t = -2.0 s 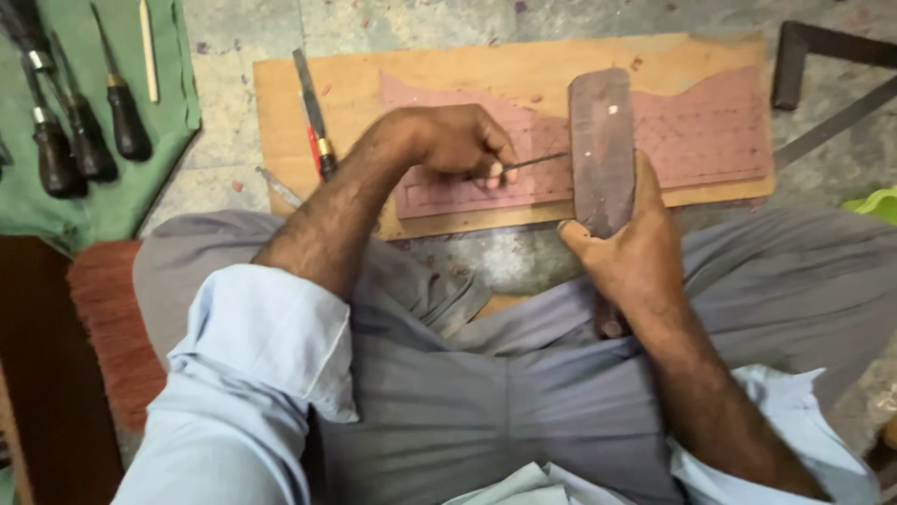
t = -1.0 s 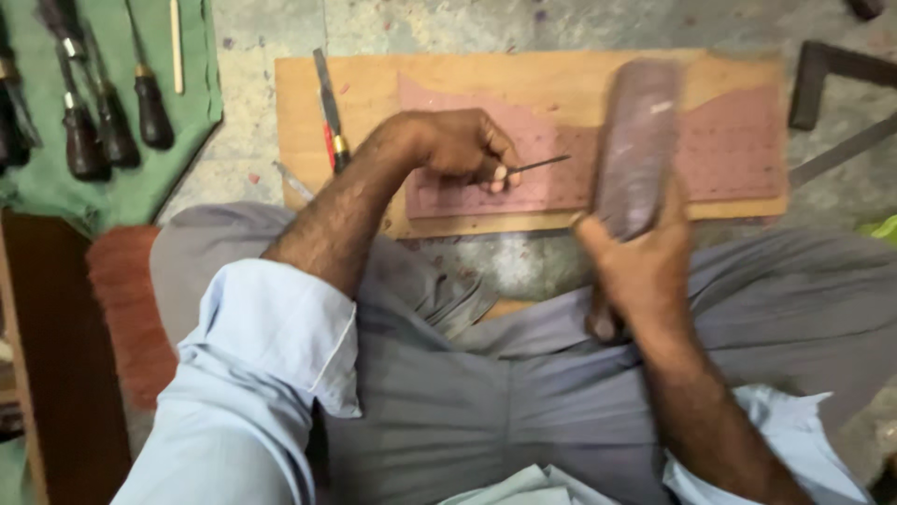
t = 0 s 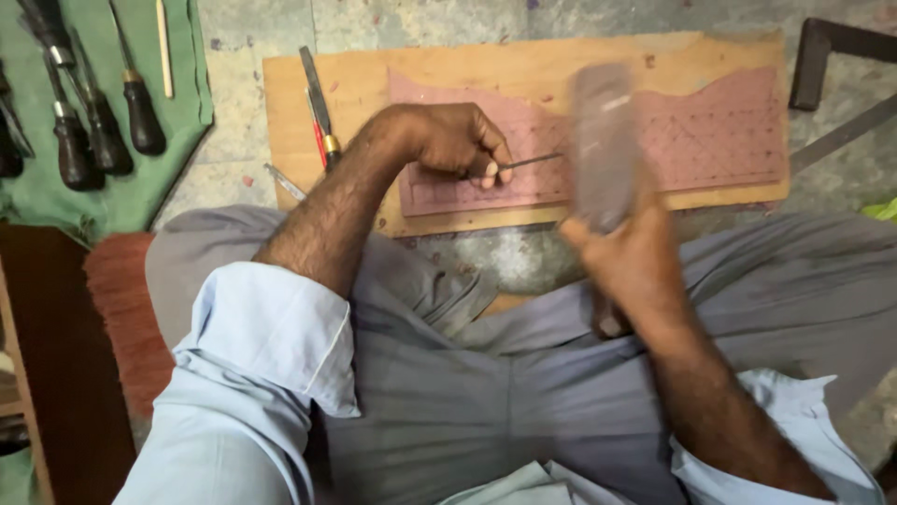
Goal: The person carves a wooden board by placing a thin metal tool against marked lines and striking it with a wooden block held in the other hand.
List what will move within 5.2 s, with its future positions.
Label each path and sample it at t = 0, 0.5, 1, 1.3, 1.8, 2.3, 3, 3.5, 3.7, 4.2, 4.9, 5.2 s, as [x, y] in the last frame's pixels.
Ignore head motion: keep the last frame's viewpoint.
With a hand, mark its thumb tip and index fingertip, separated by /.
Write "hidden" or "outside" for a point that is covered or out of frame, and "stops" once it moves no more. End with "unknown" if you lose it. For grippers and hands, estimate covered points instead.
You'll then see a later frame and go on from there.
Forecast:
dark wooden mallet block: [605, 185] [589, 198] [609, 177] [624, 170] [610, 176] [605, 177] [632, 143] [471, 19] [467, 50] [416, 20] [364, 64] [377, 52]
thin metal chisel without handle: [524, 163] [508, 161] [533, 143] [537, 154] [533, 158] [530, 159] [462, 112] [380, 155] [375, 155] stops
left hand: [488, 178]/[501, 181] [475, 170]/[490, 173] [491, 164]/[512, 166] [497, 168]/[522, 173] [498, 172]/[517, 178] [491, 176]/[510, 178] [457, 86]/[463, 76] [410, 152]/[397, 150] [405, 150]/[394, 150] [406, 147]/[395, 146] stops
right hand: [575, 216]/[622, 158] [559, 226]/[597, 163] [572, 210]/[618, 148] [582, 201]/[628, 144] [575, 216]/[651, 133] [573, 218]/[632, 142] [587, 165]/[613, 141] [498, 58]/outside [499, 79]/[455, 2] [459, 69]/outside [399, 96]/[360, 27] [406, 64]/[352, 16]

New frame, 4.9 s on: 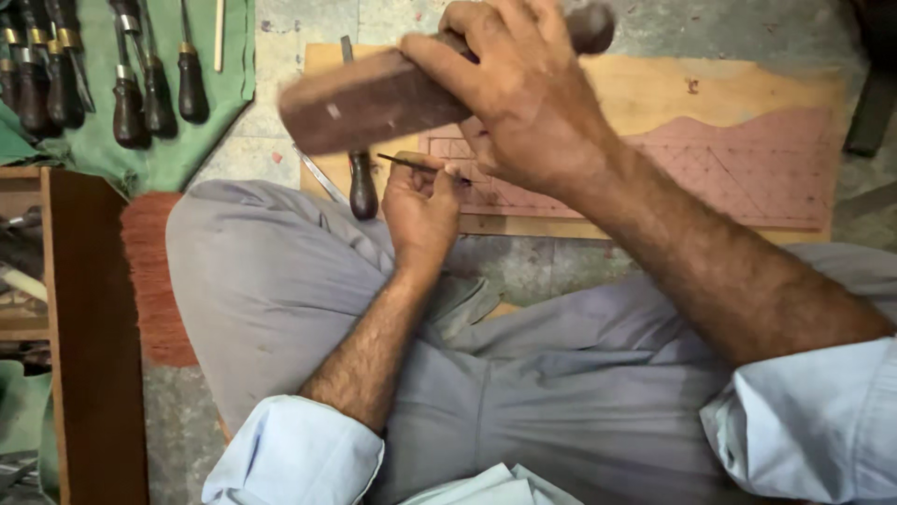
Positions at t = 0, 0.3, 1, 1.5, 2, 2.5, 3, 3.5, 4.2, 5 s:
dark wooden mallet block: [421, 87] [432, 76] [389, 71] [396, 63] [401, 100] [397, 105] [399, 111] [408, 104] [429, 98] [570, 43]
thin metal chisel without handle: [422, 167] [423, 167] [421, 168] [427, 164] [432, 166] [432, 167] [434, 169] [437, 167] [449, 161] [422, 198]
left hand: [452, 164]/[441, 164] [451, 163]/[441, 162] [452, 164]/[442, 164] [456, 164]/[446, 164] [458, 164]/[449, 163] [458, 164]/[448, 162] [459, 165]/[450, 165] [464, 166]/[456, 167] [471, 166]/[462, 163] [424, 173]/[430, 196]
right hand: [449, 118]/[420, 54] [459, 90]/[415, 44] [439, 94]/[407, 43] [455, 73]/[407, 23] [439, 94]/[397, 53] [431, 104]/[404, 64] [430, 101]/[399, 63] [442, 105]/[411, 62] [467, 102]/[425, 65] [598, 100]/[593, 21]

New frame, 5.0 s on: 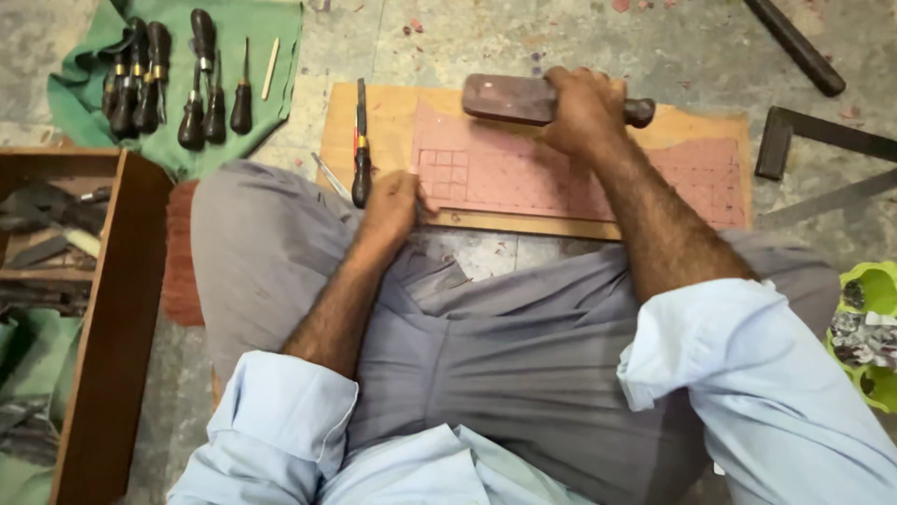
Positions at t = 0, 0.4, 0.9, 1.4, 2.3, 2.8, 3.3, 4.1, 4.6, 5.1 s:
dark wooden mallet block: [540, 101] [554, 127] [574, 137] [583, 141] [586, 141] [587, 129] [586, 128] [585, 129] [586, 124] [586, 119]
thin metal chisel without handle: [421, 201] [493, 204] [532, 215] [569, 226] [573, 208] [585, 201] [523, 177] [579, 234] [596, 255] [598, 257]
left hand: [423, 181]/[427, 200] [489, 215]/[476, 226] [558, 271]/[547, 279] [564, 235]/[554, 246] [572, 213]/[578, 239] [580, 213]/[578, 239] [523, 187]/[513, 186] [575, 240]/[572, 252] [587, 260]/[578, 277] [593, 267]/[580, 282]
right hand: [552, 134]/[547, 81] [570, 153]/[576, 120] [573, 170]/[589, 131] [656, 180]/[695, 143] [598, 175]/[617, 137] [603, 157]/[623, 138] [601, 158]/[623, 137] [604, 158]/[625, 135] [606, 154]/[627, 132] [612, 150]/[632, 124]

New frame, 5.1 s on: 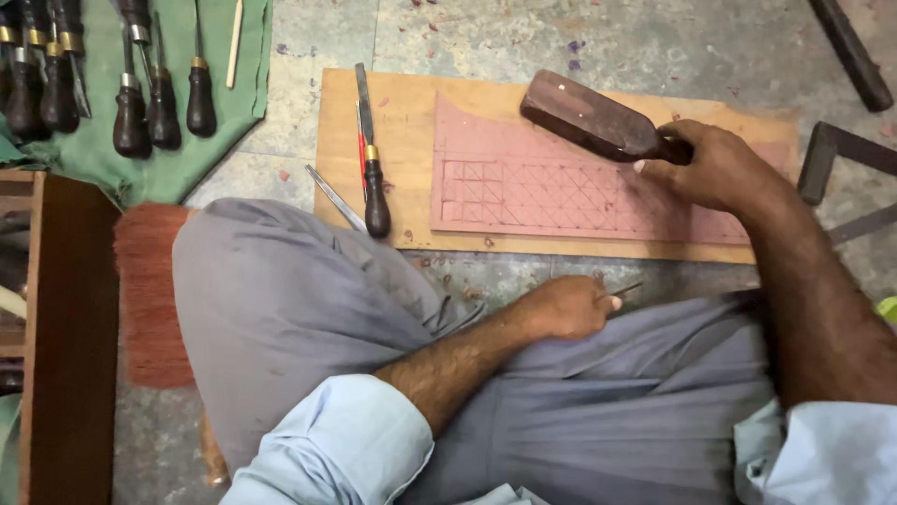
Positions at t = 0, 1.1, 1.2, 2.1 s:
thin metal chisel without handle: [619, 292] [540, 211] [538, 210] [605, 267]
left hand: [617, 307]/[595, 316] [525, 234]/[510, 220] [525, 233]/[507, 218] [600, 281]/[584, 296]
right hand: [646, 172]/[665, 138] [642, 169]/[654, 134] [637, 169]/[652, 134] [647, 157]/[665, 118]

